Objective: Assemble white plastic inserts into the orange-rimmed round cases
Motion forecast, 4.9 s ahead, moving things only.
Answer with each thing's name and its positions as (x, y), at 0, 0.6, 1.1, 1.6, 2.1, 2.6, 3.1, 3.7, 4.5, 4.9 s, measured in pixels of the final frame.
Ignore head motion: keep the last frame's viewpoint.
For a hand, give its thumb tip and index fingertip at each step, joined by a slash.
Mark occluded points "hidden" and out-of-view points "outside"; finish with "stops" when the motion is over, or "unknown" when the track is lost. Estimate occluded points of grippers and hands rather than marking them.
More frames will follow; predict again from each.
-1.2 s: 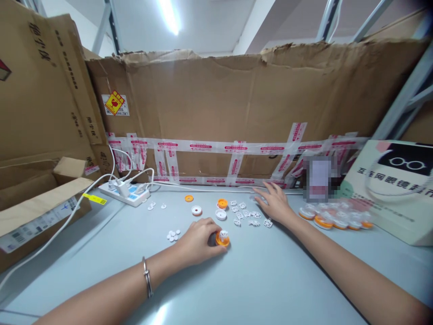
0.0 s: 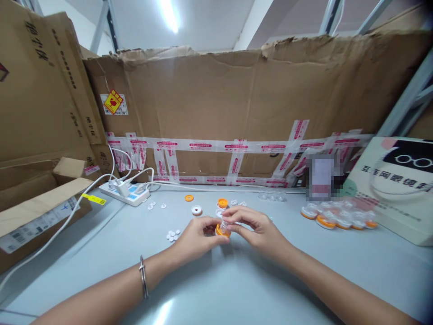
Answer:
orange-rimmed round case: (223, 231) (226, 232) (223, 225) (219, 223) (238, 212) (302, 220) (309, 221) stops
white plastic insert: (225, 225) (227, 223) (227, 216) (227, 217) (245, 210) hidden hidden hidden hidden hidden
clear plastic cap: (225, 220) (228, 220) (227, 213) (228, 215) (246, 208) hidden hidden hidden hidden hidden
flat orange disc: (189, 198) (189, 198) (189, 198) (189, 198) (189, 198) (189, 198) (189, 198) (189, 203) (187, 211) (224, 227)
white wheel with center hole: (196, 210) (196, 210) (196, 210) (196, 210) (196, 210) (196, 210) (196, 210) (198, 211) (211, 210) (211, 210)
left hand: (229, 239)/(231, 228) (233, 238)/(234, 233) (230, 232)/(231, 224) (227, 230)/(223, 223) (220, 221)/(219, 212) (178, 221)/(181, 222) (188, 212)/(189, 210) (189, 212)/(192, 215) (186, 210)/(185, 218) (223, 233)/(224, 237)
right hand: (227, 226)/(226, 229) (229, 219)/(228, 224) (235, 209)/(226, 210) (227, 223)/(236, 219) (240, 210)/(238, 204) (301, 215)/(296, 213) (285, 196)/(289, 197) (268, 197)/(272, 201) (260, 198)/(261, 202) (224, 238)/(215, 221)

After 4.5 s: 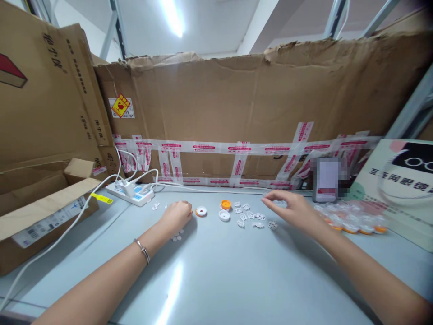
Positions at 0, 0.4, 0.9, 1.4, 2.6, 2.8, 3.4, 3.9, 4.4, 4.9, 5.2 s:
flat orange disc: (191, 211) (227, 227) (232, 243) (234, 229) (225, 237) stops
small white washer: (166, 207) (166, 207) (167, 206) (211, 227) (221, 235) hidden hidden hidden hidden hidden hidden
left hand: (189, 211)/(189, 219) (225, 233)/(227, 238) (165, 206)/(169, 206) (207, 225)/(209, 228) (223, 241)/(222, 239) (216, 229)/(217, 227) (180, 232)/(183, 232) (192, 229)/(200, 233) (165, 217)/(168, 218) (150, 230)/(153, 234) (148, 227)/(151, 232)
right hand: (263, 200)/(264, 204) (226, 238)/(218, 222) (231, 250)/(233, 250) (233, 232)/(233, 235) (226, 243)/(223, 241) (228, 241)/(222, 238) (228, 241)/(222, 229) (228, 241)/(222, 231) stops

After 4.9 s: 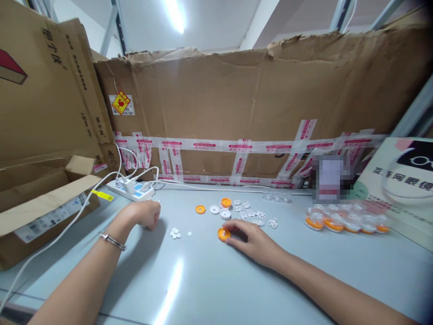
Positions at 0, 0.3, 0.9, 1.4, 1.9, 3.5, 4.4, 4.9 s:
left hand: (150, 227)/(154, 231) (148, 224)/(152, 229) (157, 206)/(161, 210) (216, 234)/(219, 237) (218, 233)/(219, 237) unknown
right hand: (228, 239)/(223, 232) (229, 239)/(223, 231) (229, 239)/(223, 231) (224, 246)/(219, 229) (223, 244)/(221, 225) (225, 237)/(218, 237) (225, 237)/(217, 238) (226, 237)/(221, 241)

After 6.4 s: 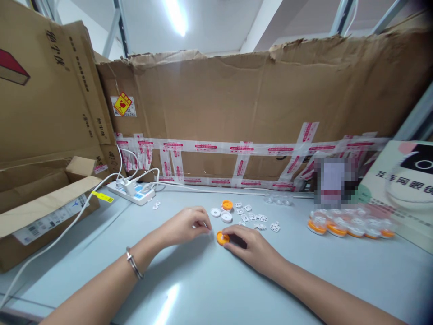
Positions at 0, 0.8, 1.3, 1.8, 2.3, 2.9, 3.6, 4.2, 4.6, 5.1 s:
small white gear: (190, 237) (190, 237) (190, 237) (193, 236) (196, 237) (203, 230) (219, 237) (222, 237) stops
small white gear: (210, 232) (219, 237) (219, 238) (219, 238) (219, 239) (219, 238) hidden hidden hidden (220, 238)
left hand: (208, 230)/(211, 233) (218, 237)/(220, 236) (186, 241)/(188, 238) (191, 236)/(192, 237) (194, 238)/(196, 241) (201, 234)/(206, 238) (222, 240)/(221, 231) (227, 247)/(226, 241) (226, 246)/(226, 241) (214, 219)/(214, 221)
right hand: (226, 242)/(220, 238) (224, 245)/(219, 240) (224, 243)/(219, 240) (226, 245)/(220, 241) (225, 241)/(221, 239) (229, 236)/(225, 234) (229, 237)/(225, 240) (227, 242)/(223, 246) (228, 248)/(226, 249) (226, 244)/(223, 237)

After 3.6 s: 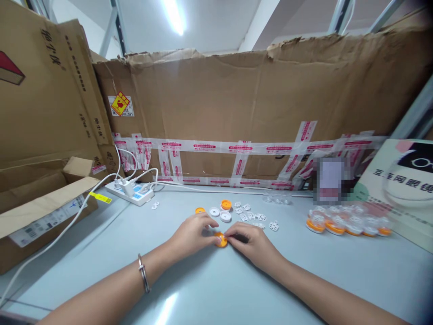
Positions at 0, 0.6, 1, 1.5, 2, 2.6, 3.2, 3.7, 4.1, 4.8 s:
flat orange disc: (221, 240) (221, 241) (222, 241) (222, 238) (225, 232) (224, 232) (226, 235) (224, 239) (226, 237) (226, 236)
orange round cup: (226, 205) (226, 205) (226, 205) (226, 205) (226, 205) (226, 205) (227, 203) (218, 226) (221, 233) (223, 235)
small white gear: (219, 237) (221, 237) (222, 237) (224, 238) (228, 232) (228, 233) (229, 233) (227, 238) hidden hidden
left hand: (221, 240)/(220, 231) (226, 247)/(225, 241) (225, 246)/(225, 240) (212, 219)/(213, 220) (205, 217)/(204, 217) (210, 224)/(214, 209) (231, 207)/(231, 202) (218, 227)/(220, 217) (224, 237)/(223, 227) (228, 243)/(226, 238)
right hand: (228, 237)/(224, 240) (226, 241)/(222, 245) (227, 248)/(225, 249) (225, 244)/(222, 237) (225, 237)/(225, 227) (223, 238)/(223, 229) (225, 241)/(222, 230) (224, 246)/(217, 234) (225, 243)/(219, 232) (224, 243)/(226, 227)

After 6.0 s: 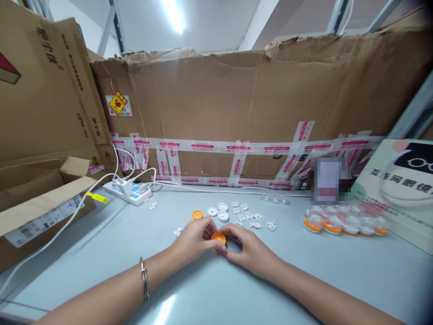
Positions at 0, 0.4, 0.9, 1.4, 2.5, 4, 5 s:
white plastic insert: (271, 226) (271, 226) (271, 226) (271, 226) (271, 226) (237, 221) (236, 224)
left hand: (224, 246)/(218, 240) (202, 213)/(203, 220) (192, 207)/(198, 208) (190, 213)/(192, 215) (192, 210)/(185, 218) (212, 219)/(212, 220) (213, 220)/(212, 220)
right hand: (221, 250)/(217, 241) (222, 249)/(217, 239) (235, 220)/(231, 224) (235, 221)/(231, 225) (272, 226)/(274, 225) (238, 221)/(234, 223) (236, 227)/(232, 224)

